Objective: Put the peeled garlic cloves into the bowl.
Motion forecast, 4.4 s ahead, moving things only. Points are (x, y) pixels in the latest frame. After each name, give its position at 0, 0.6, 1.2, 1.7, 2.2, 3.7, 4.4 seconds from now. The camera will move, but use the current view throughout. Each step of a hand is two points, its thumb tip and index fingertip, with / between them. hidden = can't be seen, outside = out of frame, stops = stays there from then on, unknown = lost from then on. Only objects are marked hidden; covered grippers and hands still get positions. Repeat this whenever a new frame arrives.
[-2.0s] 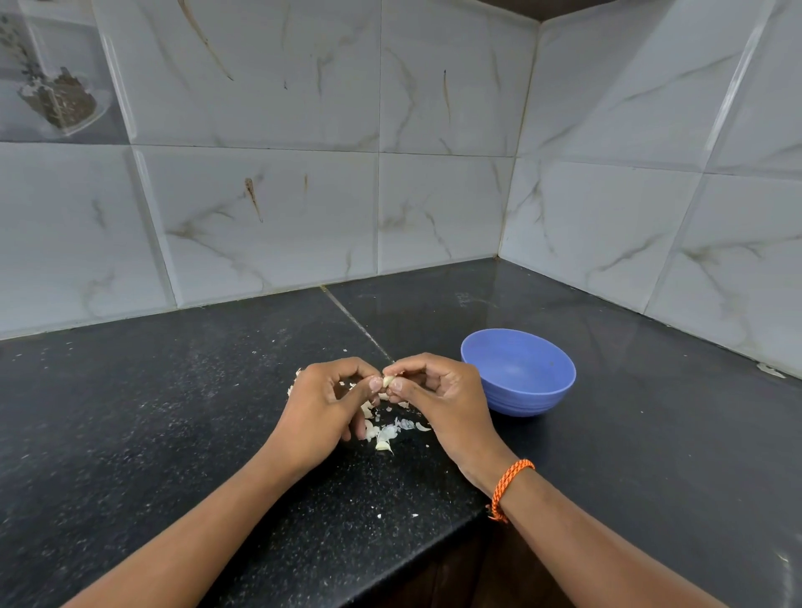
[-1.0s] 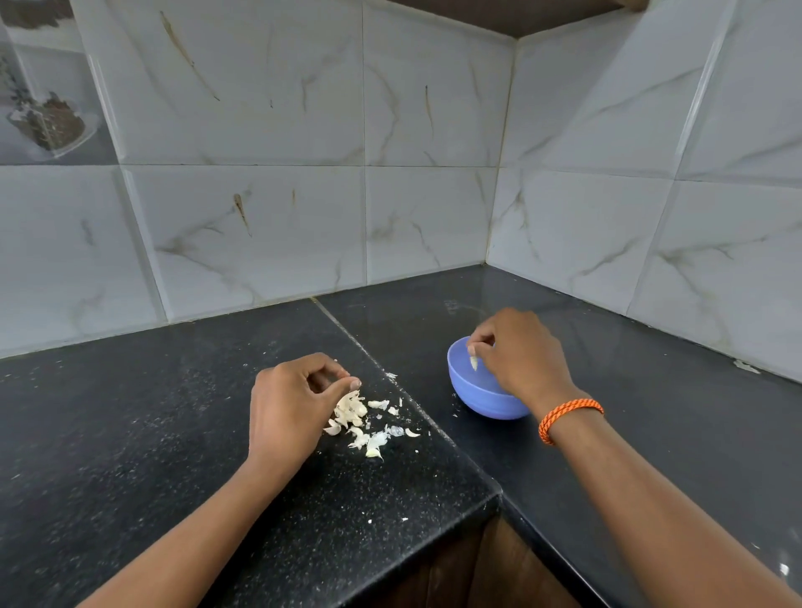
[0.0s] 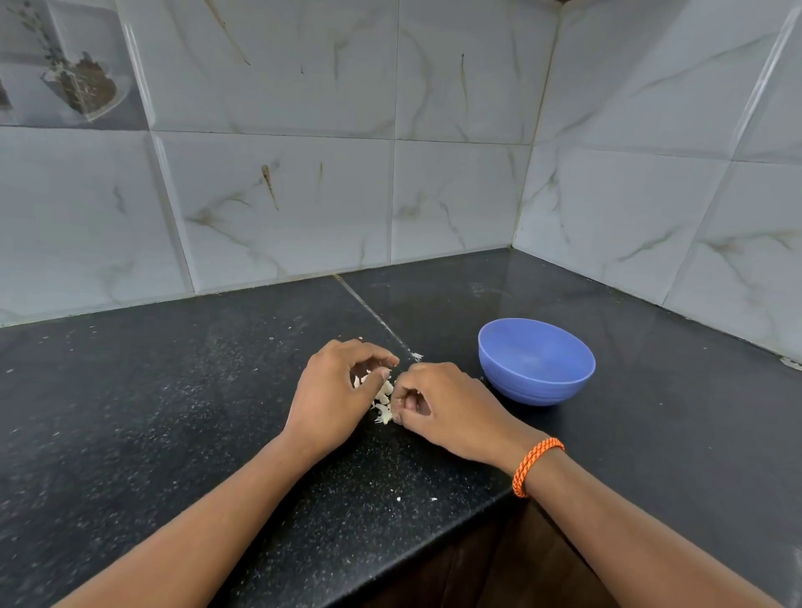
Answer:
left hand: (383, 370)/(396, 363) (397, 372)/(398, 374) (396, 370)/(396, 376) (398, 364)/(396, 377) (392, 363)/(397, 380) (359, 361)/(365, 364) (383, 368)/(388, 365)
right hand: (398, 409)/(397, 413) (408, 372)/(406, 371) (408, 370)/(400, 364) (401, 368)/(402, 358) (403, 376)/(398, 369) (364, 408)/(361, 402) (405, 375)/(396, 358)

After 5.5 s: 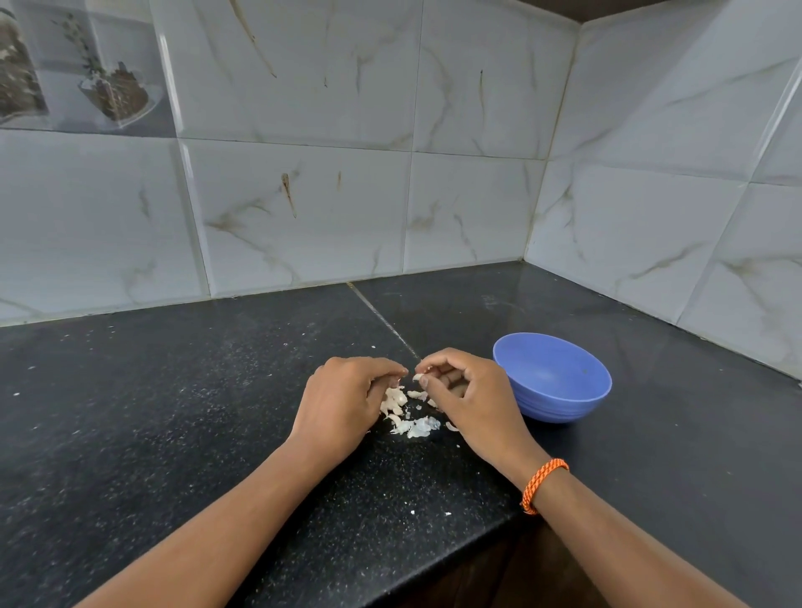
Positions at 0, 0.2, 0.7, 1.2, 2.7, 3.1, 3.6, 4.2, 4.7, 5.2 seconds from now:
small pale garlic clove: (419, 377) (415, 393) (432, 366) hidden hidden hidden hidden hidden hidden hidden
small pale garlic clove: hidden hidden hidden hidden (424, 376) (422, 378) (418, 380) (420, 376) (416, 393) (414, 394)
left hand: (391, 375)/(405, 369) (399, 378)/(398, 375) (400, 363)/(396, 376) (390, 364)/(408, 349) (400, 381)/(414, 372) (411, 389)/(407, 377) (414, 380)/(412, 382) (400, 381)/(418, 372) (406, 372)/(406, 376) (398, 370)/(400, 372)
right hand: (425, 378)/(418, 373) (425, 392)/(413, 385) (443, 362)/(437, 367) (429, 387)/(421, 394) (430, 375)/(429, 369) (430, 376)/(426, 370) (427, 377)/(421, 372) (427, 379)/(417, 358) (423, 392)/(419, 388) (420, 396)/(415, 385)

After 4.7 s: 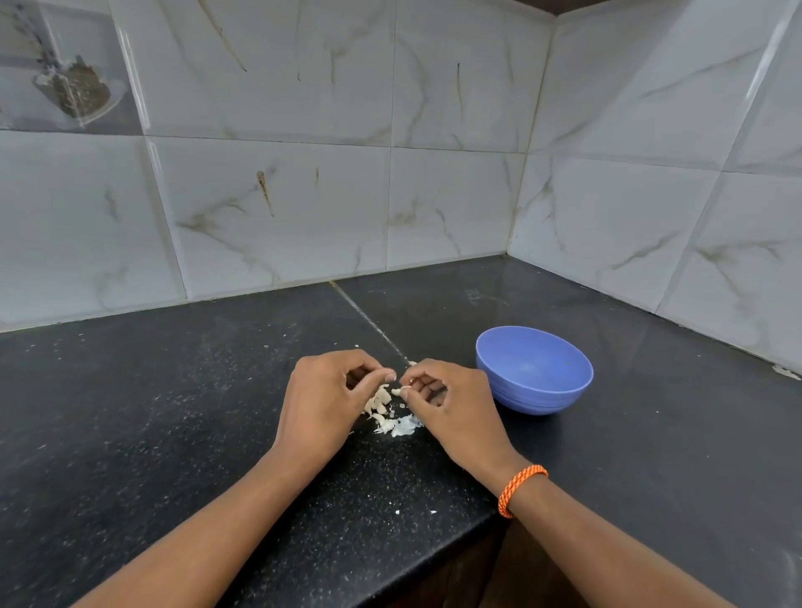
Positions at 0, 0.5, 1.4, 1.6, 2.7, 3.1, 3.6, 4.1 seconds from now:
left hand: (388, 370)/(388, 375) (380, 368)/(381, 371) (374, 368)/(386, 359) (372, 369)/(384, 360) (389, 376)/(394, 374) (385, 375)/(395, 370) (381, 379)/(391, 380) (384, 375)/(381, 396)
right hand: (406, 390)/(402, 386) (403, 394)/(398, 384) (426, 358)/(413, 362) (411, 399)/(395, 406) (404, 379)/(396, 370) (400, 384)/(394, 370) stops

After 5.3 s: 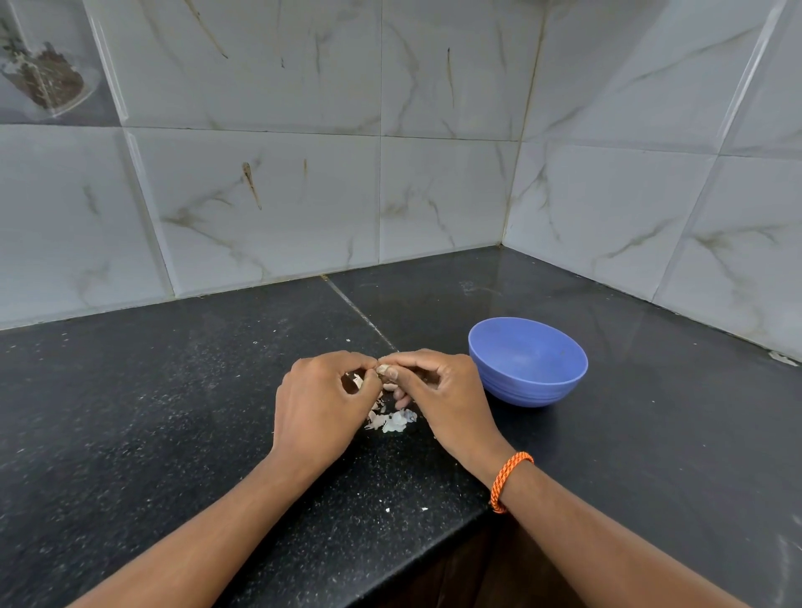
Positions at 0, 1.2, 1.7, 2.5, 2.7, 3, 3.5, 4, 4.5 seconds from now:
left hand: (377, 365)/(385, 366) (379, 366)/(386, 366) (375, 364)/(381, 372) (379, 367)/(382, 375) (379, 368)/(385, 373) (380, 371)/(384, 377) (369, 354)/(371, 379) (373, 366)/(375, 366) (385, 369)/(387, 368)
right hand: (393, 370)/(385, 361) (394, 371)/(389, 357) (397, 369)/(387, 356) (401, 369)/(392, 346) (390, 372)/(385, 339) (401, 363)/(396, 333) (404, 360)/(402, 328) (407, 358)/(405, 326) (400, 363)/(403, 326)

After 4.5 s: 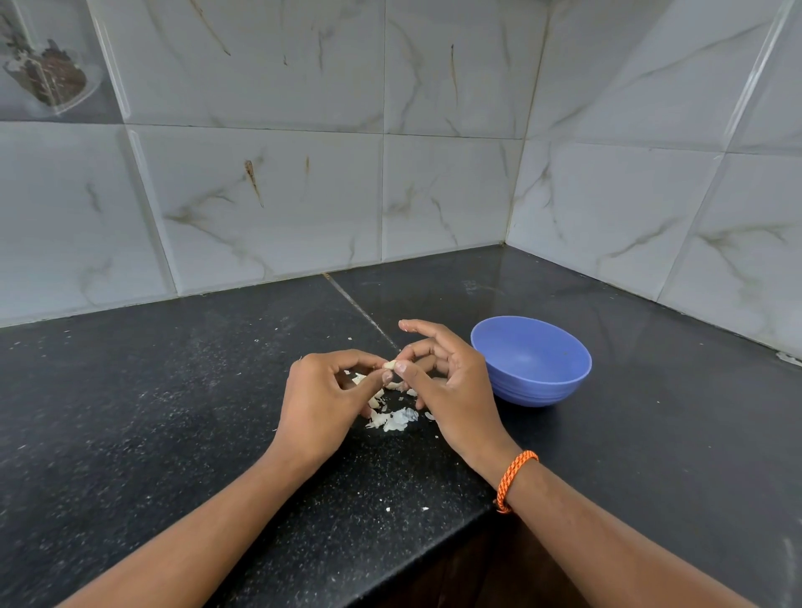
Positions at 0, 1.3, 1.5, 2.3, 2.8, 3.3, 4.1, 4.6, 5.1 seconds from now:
cream-colored garlic clove: (390, 365) (387, 370) (388, 369) (390, 368) (391, 370) (388, 366) (389, 367) (387, 367) (396, 350)
right hand: (401, 361)/(405, 325) (386, 372)/(394, 325) (389, 370)/(397, 324) (395, 370)/(403, 322) (393, 372)/(400, 318) (389, 371)/(397, 319) (386, 373)/(394, 321) (395, 368)/(398, 320) (405, 348)/(404, 302)

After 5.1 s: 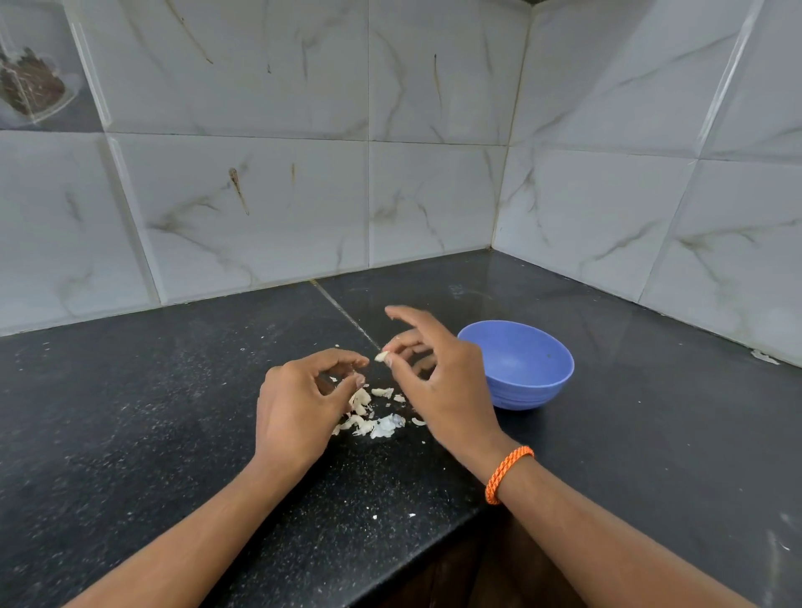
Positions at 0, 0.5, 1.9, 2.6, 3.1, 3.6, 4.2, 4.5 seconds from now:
cream-colored garlic clove: (382, 356) (479, 339) hidden hidden hidden hidden hidden hidden
left hand: (359, 373)/(364, 363) (350, 368)/(355, 362) (365, 380)/(369, 366) (371, 381)/(369, 374) (375, 380)/(373, 373) (364, 377)/(364, 368) stops
right hand: (391, 355)/(389, 309) (501, 322)/(476, 300) (374, 372)/(370, 369) (376, 380)/(371, 367) (384, 372)/(378, 374) (395, 356)/(388, 371) (364, 377)/(370, 377) (369, 375)/(371, 378)

